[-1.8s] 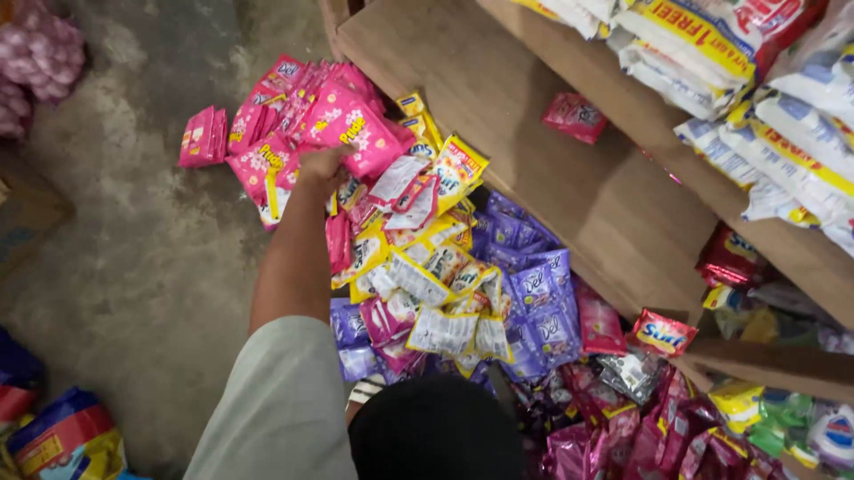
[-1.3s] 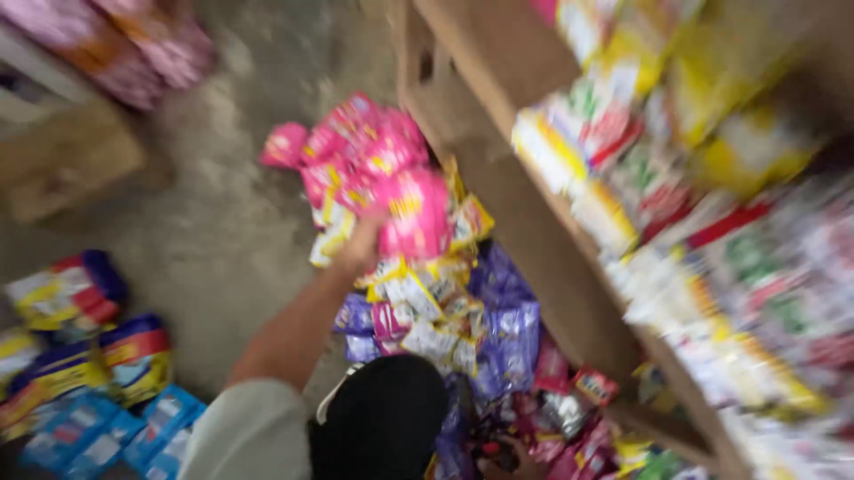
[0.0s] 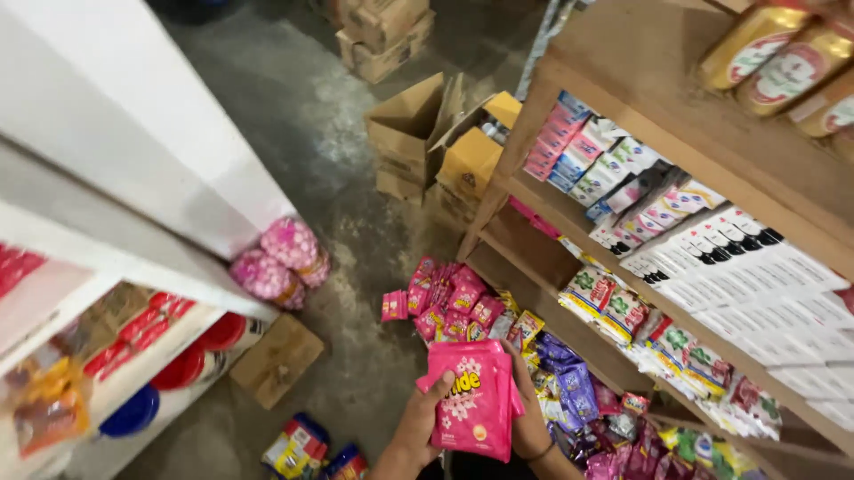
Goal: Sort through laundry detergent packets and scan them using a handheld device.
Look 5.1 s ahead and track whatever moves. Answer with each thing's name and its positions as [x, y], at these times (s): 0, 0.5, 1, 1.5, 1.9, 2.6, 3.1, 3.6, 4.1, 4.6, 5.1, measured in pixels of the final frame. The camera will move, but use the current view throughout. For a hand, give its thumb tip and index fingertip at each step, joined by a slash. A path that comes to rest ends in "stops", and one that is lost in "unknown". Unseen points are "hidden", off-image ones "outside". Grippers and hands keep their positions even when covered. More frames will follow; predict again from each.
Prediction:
stack of pink Pride detergent packets: [471, 397] [434, 277] [390, 117] [357, 6] [354, 1] [406, 57] [385, 41] [418, 81] [419, 71] [399, 98] [382, 72]
black battery-like device with red button: hidden [474, 248] [440, 117] [406, 12] [406, 10] [449, 59] [439, 44] [416, 80] [394, 114] [374, 145] [353, 144]
left hand: [450, 376]/[466, 374] [417, 263]/[430, 257] [368, 103]/[392, 109] outside outside [392, 32]/[417, 47] [362, 16]/[395, 24] [403, 55]/[424, 74] [402, 63]/[413, 65] [390, 94]/[406, 110] [338, 83]/[381, 122]
right hand: [498, 376]/[502, 340] [462, 253]/[472, 239] [430, 122]/[450, 116] [401, 22]/[417, 19] [401, 21]/[418, 14] [437, 68]/[462, 44] [435, 54]/[464, 40] [429, 102]/[446, 86] [445, 82]/[438, 79] [413, 80]/[414, 85] [383, 80]/[394, 70]

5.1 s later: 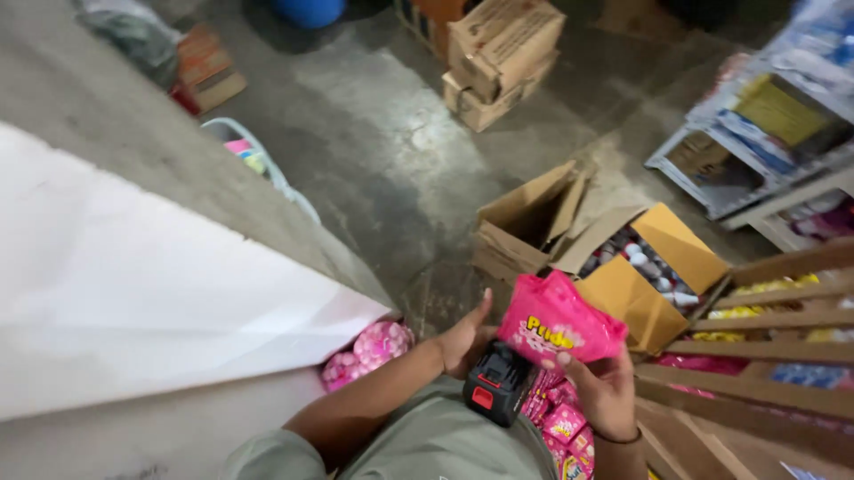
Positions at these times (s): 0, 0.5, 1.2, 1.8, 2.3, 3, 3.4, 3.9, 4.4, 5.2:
stack of pink Pride detergent packets: [558, 324] [507, 326] [557, 322] [588, 308] [590, 344] outside outside outside outside outside
black battery-like device with red button: [498, 381] [490, 381] [536, 378] [541, 358] [532, 372] outside outside outside outside outside
left hand: [485, 292]/[531, 340] [482, 285]/[519, 298] [525, 283]/[559, 304] [529, 278]/[571, 297] [551, 319]/[563, 318] [584, 479]/outside outside outside outside outside
right hand: [563, 350]/[572, 315] [530, 364]/[522, 338] [578, 331]/[577, 308] [601, 326]/[624, 314] [608, 364]/[630, 360] outside outside outside outside outside

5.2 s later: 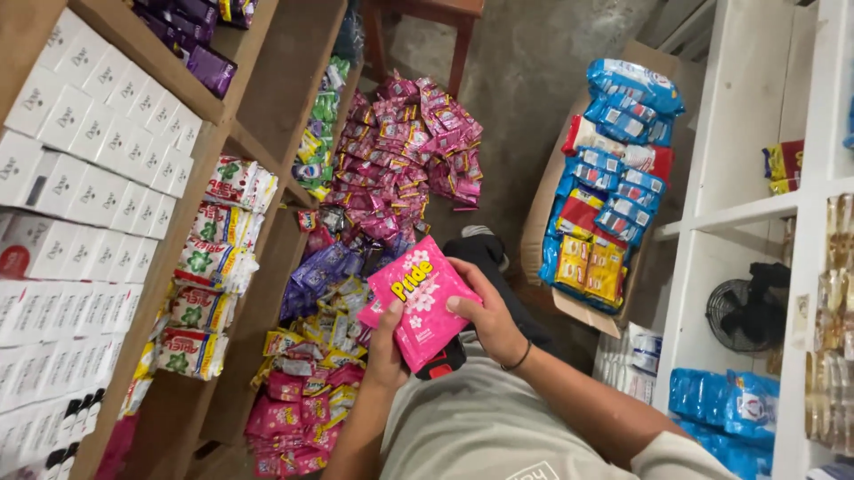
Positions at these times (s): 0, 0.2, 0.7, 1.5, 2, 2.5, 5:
stack of pink Pride detergent packets: [419, 299] [425, 258] [497, 89] [469, 105] [405, 164] [473, 131] outside
black battery-like device with red button: [442, 360] [446, 319] [511, 150] [475, 176] [432, 227] [476, 197] outside
left hand: [395, 303]/[415, 285] [395, 262]/[417, 246] [478, 96]/[486, 93] [443, 131]/[457, 138] [379, 183]/[400, 186] [438, 145]/[462, 153] outside
right hand: [452, 299]/[443, 262] [456, 254]/[449, 221] [531, 71]/[523, 52] [477, 52]/[468, 43] [411, 120]/[403, 103] [490, 99]/[489, 79] unknown

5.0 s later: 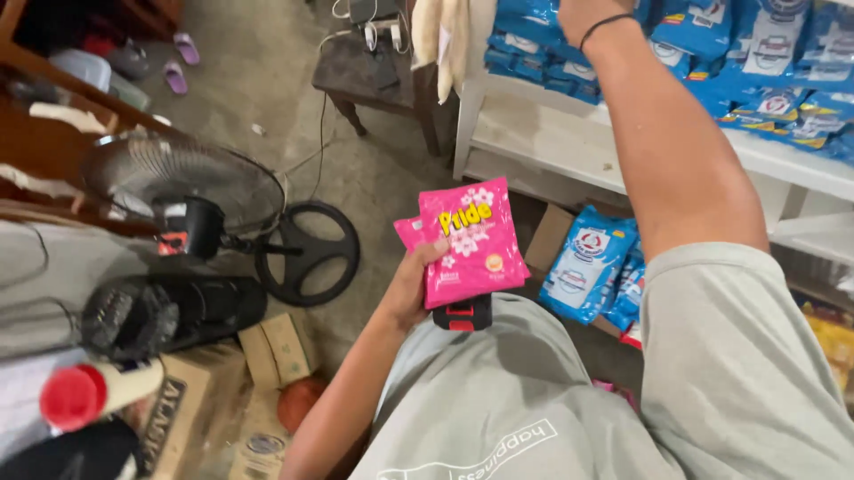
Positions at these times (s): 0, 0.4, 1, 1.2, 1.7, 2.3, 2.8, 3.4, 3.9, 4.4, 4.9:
stack of pink Pride detergent packets: [467, 240] [461, 250] [614, 331] [655, 405] outside outside outside outside outside outside outside
black battery-like device with red button: [462, 313] [437, 317] [559, 379] [593, 432] outside outside outside outside outside outside outside
left hand: [439, 243]/[458, 235] [432, 245]/[452, 249] [595, 320]/[599, 320] [651, 399]/[650, 388] [751, 473]/outside outside outside outside outside outside outside

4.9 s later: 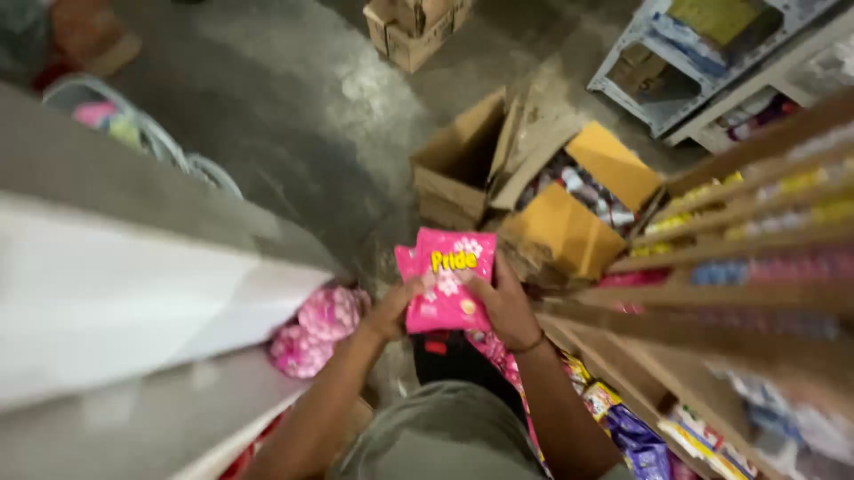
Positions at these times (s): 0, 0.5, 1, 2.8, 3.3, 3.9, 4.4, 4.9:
stack of pink Pride detergent packets: [450, 279] [392, 20] outside outside outside outside [426, 146] [484, 351]
black battery-like device with red button: [438, 345] [386, 77] outside outside outside outside [398, 99] [441, 315]
small dark handheld device: hidden hidden hidden hidden hidden outside [346, 159] [437, 394]
left hand: [422, 270]/[446, 266] [370, 7]/[399, 24] outside outside outside outside [459, 147]/[427, 177] [534, 349]/[499, 372]
right hand: [466, 268]/[471, 236] outside outside unknown

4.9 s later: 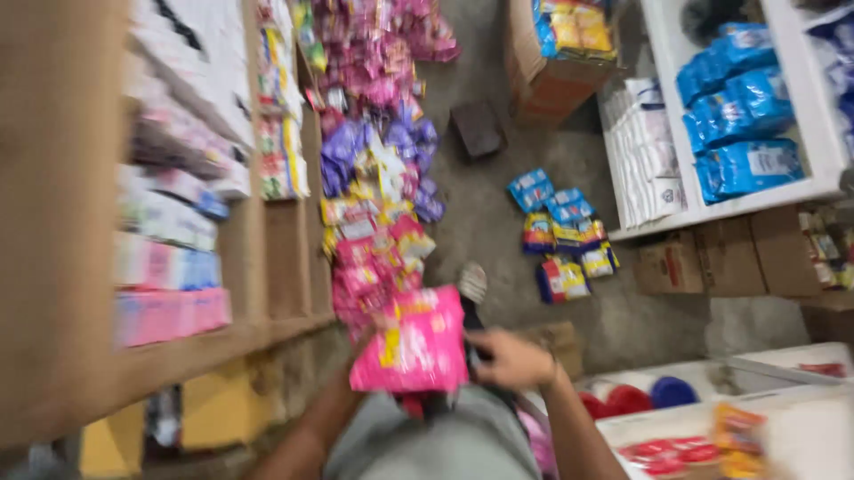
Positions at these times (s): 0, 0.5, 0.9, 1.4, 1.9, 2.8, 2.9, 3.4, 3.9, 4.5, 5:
stack of pink Pride detergent packets: [414, 343] [475, 160] [475, 56] outside [417, 64] [361, 105] [362, 105] [363, 106] [373, 98] [361, 116] [362, 114]
black battery-like device with red button: [423, 401] [509, 198] [512, 81] [498, 7] [439, 58] [386, 105] [386, 104] [383, 99] [394, 94] [377, 106] [377, 104]
small dark handheld device: [474, 349] [535, 132] [519, 56] outside hidden hidden hidden hidden hidden [394, 98] [395, 91]
left hand: [377, 314]/[415, 314] [451, 148]/[473, 141] [453, 44]/[478, 39] outside [402, 67]/[395, 78] [362, 116]/[356, 110] [362, 115]/[355, 108] [366, 116]/[353, 112] [375, 109]/[365, 105] [365, 127]/[351, 123] [367, 127]/[351, 119]
right hand: [471, 368]/[446, 337] [528, 158]/[496, 125] [521, 68]/[490, 66] outside [408, 47]/[407, 65] [373, 98]/[367, 99] [372, 101]/[372, 106] [370, 93]/[369, 98] [377, 101]/[374, 106] [378, 98]/[375, 104] [375, 88]/[367, 93]

